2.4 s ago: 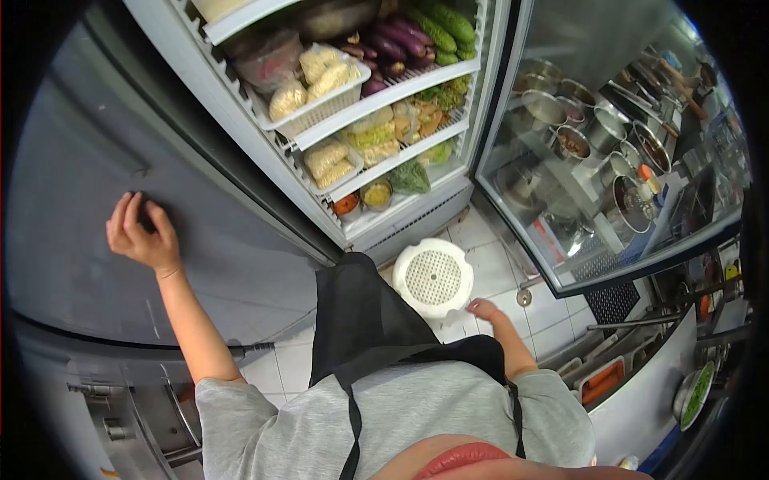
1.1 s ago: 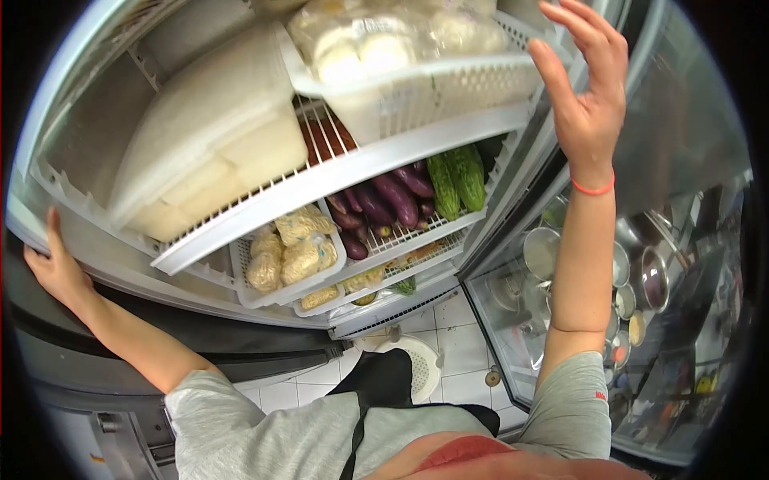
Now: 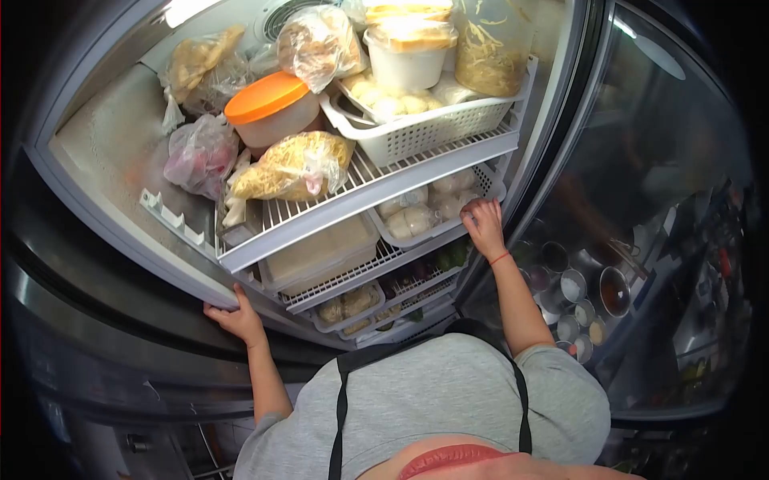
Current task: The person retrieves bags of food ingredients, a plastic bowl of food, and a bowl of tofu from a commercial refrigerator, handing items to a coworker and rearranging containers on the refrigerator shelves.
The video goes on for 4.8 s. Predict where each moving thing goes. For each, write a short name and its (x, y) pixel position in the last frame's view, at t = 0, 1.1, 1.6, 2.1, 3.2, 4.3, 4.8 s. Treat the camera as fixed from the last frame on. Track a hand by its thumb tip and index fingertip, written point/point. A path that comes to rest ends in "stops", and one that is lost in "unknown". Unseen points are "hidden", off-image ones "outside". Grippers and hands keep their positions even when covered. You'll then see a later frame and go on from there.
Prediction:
left hand: (235, 284)/(210, 292) (244, 289)/(213, 294) (244, 243)/(204, 227) (259, 229)/(222, 214) (267, 213)/(228, 188) (212, 215)/(212, 212) (232, 282)/(222, 266)
right hand: (462, 216)/(465, 212) (454, 196)/(455, 195) (293, 208)/(282, 179) (315, 176)/(307, 160) (331, 185)/(330, 170) unknown

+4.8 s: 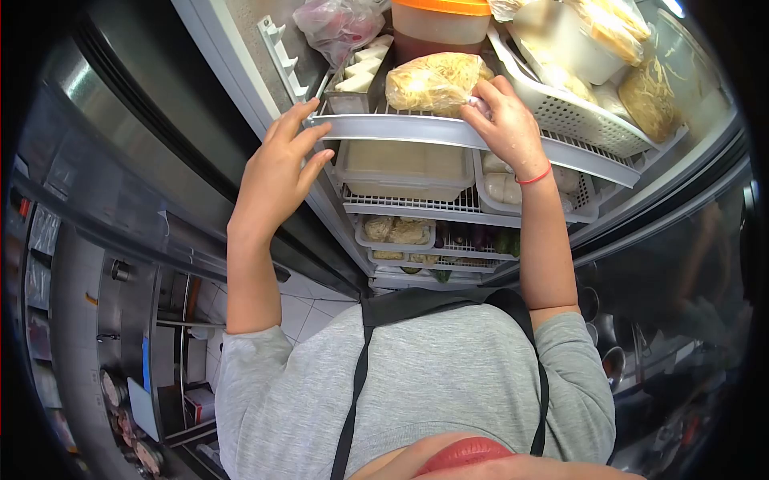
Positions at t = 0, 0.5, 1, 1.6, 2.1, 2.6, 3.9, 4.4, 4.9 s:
translucent plastic bag of red food: (339, 24) (333, 28) (347, 27) (338, 21) (383, 28) (603, 198) outside outside outside
left hand: (322, 145)/(318, 125) (184, 159)/(161, 165) (185, 166)/(178, 164) (184, 166)/(177, 167) (305, 215)/(271, 186) (534, 167)/(569, 171) (554, 319)/(570, 301) (525, 289)/(529, 283) (524, 294)/(531, 289)
right hand: (466, 107)/(477, 98) (354, 7)/outside outside outside outside (691, 215)/(689, 189) outside unknown

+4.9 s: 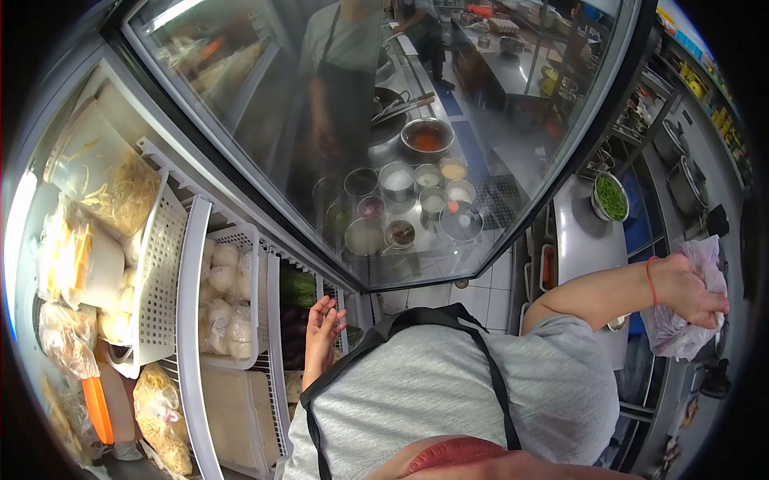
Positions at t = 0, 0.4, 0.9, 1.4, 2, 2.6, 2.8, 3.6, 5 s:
translucent plastic bag of red food: (685, 306) (691, 331) (691, 342) (707, 314) (702, 231) (608, 142) (591, 158) hidden (655, 227)
left hand: (332, 310)/(328, 298) (327, 314)/(327, 304) (330, 315)/(331, 306) (334, 315)/(335, 307) (329, 317)/(332, 309) (327, 321)/(330, 313) (330, 326)/(334, 319) (331, 321)/(335, 314) (350, 350)/(349, 349)
right hand: (728, 301)/(720, 302) (736, 323)/(728, 320) unknown

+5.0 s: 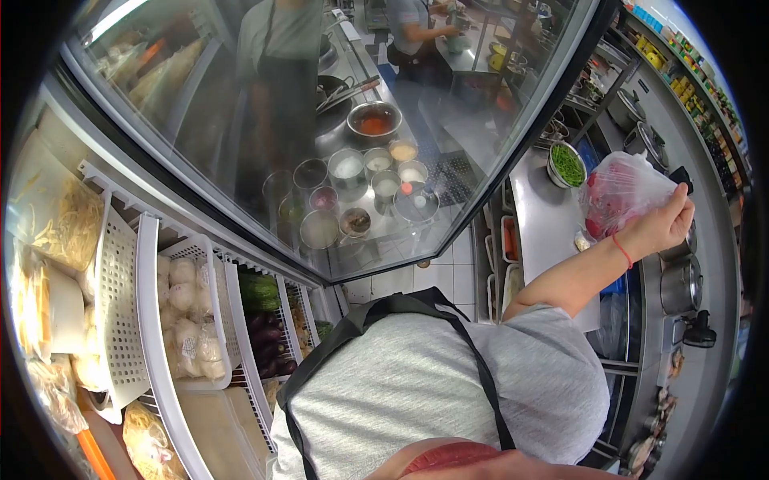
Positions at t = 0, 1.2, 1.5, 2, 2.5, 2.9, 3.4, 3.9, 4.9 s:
translucent plastic bag of red food: (625, 194) (620, 196) (620, 196) (465, 201) (338, 245) (392, 255) (511, 172) (650, 295) (375, 240)
left hand: (323, 347)/(322, 347) (324, 349)/(323, 349) (324, 349)/(322, 350) (332, 280)/(344, 272) (289, 261)/(330, 240) (361, 258)/(352, 229) (369, 274)/(358, 235) (306, 292)/(311, 279) (309, 275)/(292, 241)
right hand: (685, 185)/(670, 198) (681, 184)/(666, 201) (680, 179)/(666, 194) (507, 139)/(508, 151) (329, 274)/(321, 251) (367, 249)/(361, 210) (557, 130)/(565, 112) (685, 231)/(700, 248) (404, 207)/(386, 190)

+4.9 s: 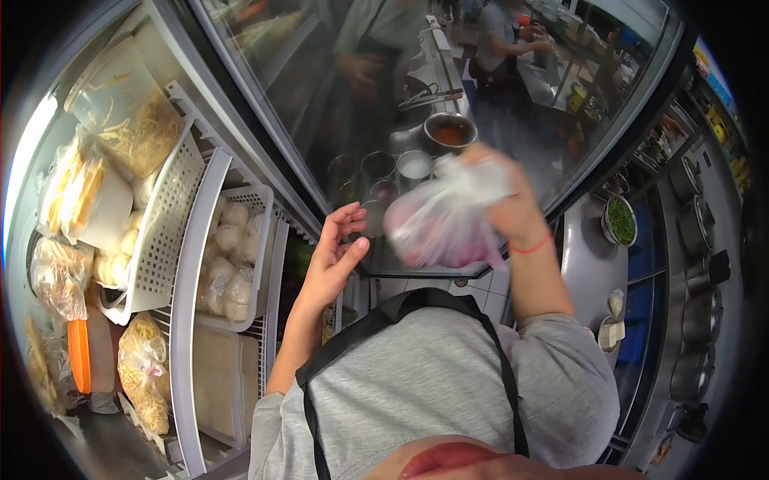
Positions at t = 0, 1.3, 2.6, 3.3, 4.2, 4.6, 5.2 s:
translucent plastic bag of red food: (445, 220) (423, 258) (586, 236) (591, 244) (581, 296) (580, 279) (553, 310)
left hand: (368, 243)/(360, 209) (296, 239)/(294, 229) (219, 243)/(203, 222) (218, 233)/(201, 223) (221, 238)/(203, 226) (220, 237)/(203, 224) (216, 233)/(200, 222)
right hand: (476, 197)/(465, 179) (429, 248)/(415, 239) (611, 225)/(611, 223) (608, 247)/(608, 246) (600, 290)/(603, 291) (599, 276)/(600, 275) (581, 301)/(580, 303)

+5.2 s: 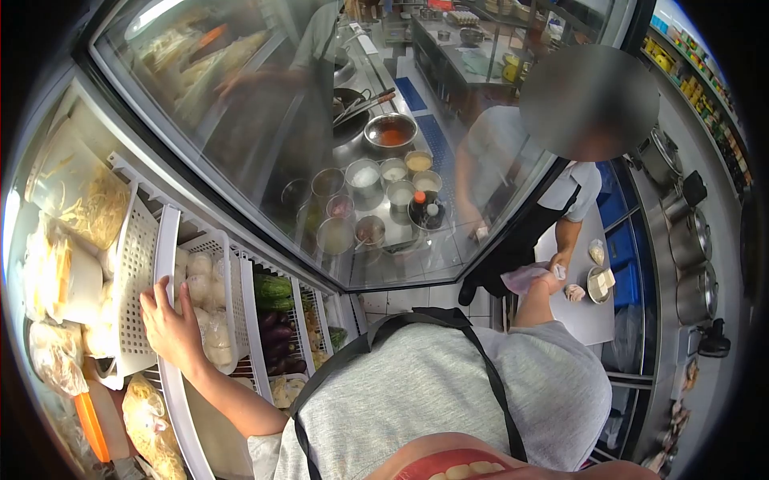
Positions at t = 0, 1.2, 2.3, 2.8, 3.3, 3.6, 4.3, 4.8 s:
translucent plastic bag of red food: (526, 278) hidden (548, 254) hidden hidden hidden hidden hidden
left hand: (180, 286)/(163, 279) (163, 422)/(137, 418) (168, 345)/(151, 344) (170, 347)/(151, 344) (94, 430)/(83, 433) unknown
right hand: (557, 262)/(557, 263) (251, 328)/(240, 323) (349, 302)/(352, 300) (296, 287)/(297, 286) (161, 400)/(155, 398) (163, 410)/(160, 405) (163, 409)/(163, 400) (164, 411)/(165, 400)

